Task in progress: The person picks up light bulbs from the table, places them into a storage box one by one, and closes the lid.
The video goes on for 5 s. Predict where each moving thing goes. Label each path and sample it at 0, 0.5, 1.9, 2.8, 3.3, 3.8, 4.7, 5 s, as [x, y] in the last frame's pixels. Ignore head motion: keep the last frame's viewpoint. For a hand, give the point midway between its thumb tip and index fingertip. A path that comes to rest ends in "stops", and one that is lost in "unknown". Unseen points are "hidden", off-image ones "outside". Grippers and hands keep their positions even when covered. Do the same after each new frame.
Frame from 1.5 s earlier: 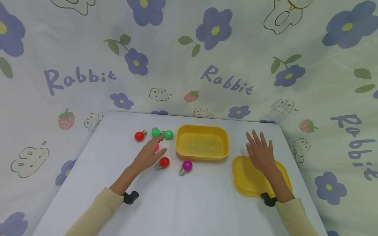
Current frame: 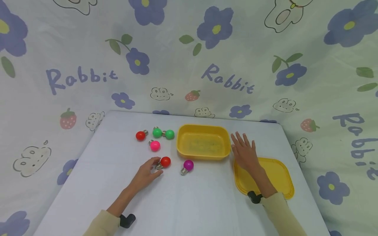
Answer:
red light bulb: [165, 162] [165, 162] [173, 155] [196, 144] [209, 143] [217, 146] [221, 150] [222, 150]
left hand: [155, 167] [157, 164] [167, 157] [191, 145] [205, 144] [213, 146] [217, 150] [218, 151]

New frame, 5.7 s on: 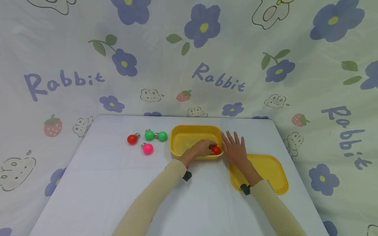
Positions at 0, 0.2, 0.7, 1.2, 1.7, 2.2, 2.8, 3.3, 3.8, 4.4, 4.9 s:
purple light bulb: [183, 168] [183, 168] [183, 168] [183, 168] [183, 168] [183, 168] [183, 167] [183, 167] [187, 169] [193, 156] [201, 148]
left hand: [210, 150] [210, 149] [207, 148] [186, 159] [172, 170] [172, 171] [176, 169] [178, 168] [182, 170] [189, 158] [196, 148]

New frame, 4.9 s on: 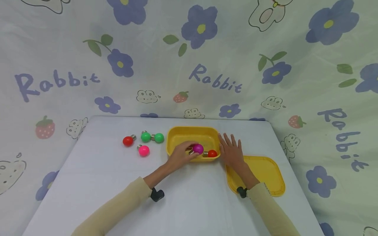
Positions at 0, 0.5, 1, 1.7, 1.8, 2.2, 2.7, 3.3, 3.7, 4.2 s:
left hand: [192, 150] [195, 144] [197, 144] [199, 146] [198, 146] [195, 140] [180, 134] [143, 132] [127, 135] [123, 138]

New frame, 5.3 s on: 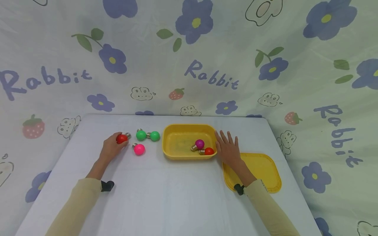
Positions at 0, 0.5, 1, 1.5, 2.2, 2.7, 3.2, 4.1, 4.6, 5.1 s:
red light bulb: [122, 138] [127, 134] [151, 132] [174, 136] [187, 135] [191, 136] [193, 137] [195, 138] [196, 134] [196, 134]
left hand: [116, 139] [121, 134] [145, 132] [169, 136] [182, 135] [186, 136] [189, 137] [191, 138] [190, 133] [174, 126]

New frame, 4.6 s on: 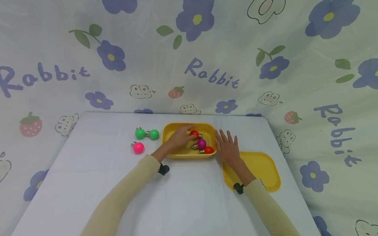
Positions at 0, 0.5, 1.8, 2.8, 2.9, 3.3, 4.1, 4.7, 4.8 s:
pink light bulb: [138, 147] [138, 147] [138, 147] [139, 150] [139, 150] [141, 146] [166, 137] [184, 139] [186, 140]
left hand: [189, 131] [174, 124] [129, 147] [129, 150] [129, 151] [130, 148] [154, 139] [174, 140] [176, 141]

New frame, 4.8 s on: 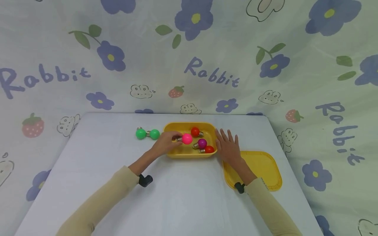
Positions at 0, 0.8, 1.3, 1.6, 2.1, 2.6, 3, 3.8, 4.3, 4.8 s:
green light bulb: [141, 134] [141, 134] [141, 134] [141, 134] [141, 134] [141, 134] [141, 134] [141, 132] [140, 129] [155, 123]
left hand: [176, 140] [182, 142] [183, 141] [184, 142] [182, 137] [159, 117] [137, 121] [133, 129] [133, 127] [150, 121]

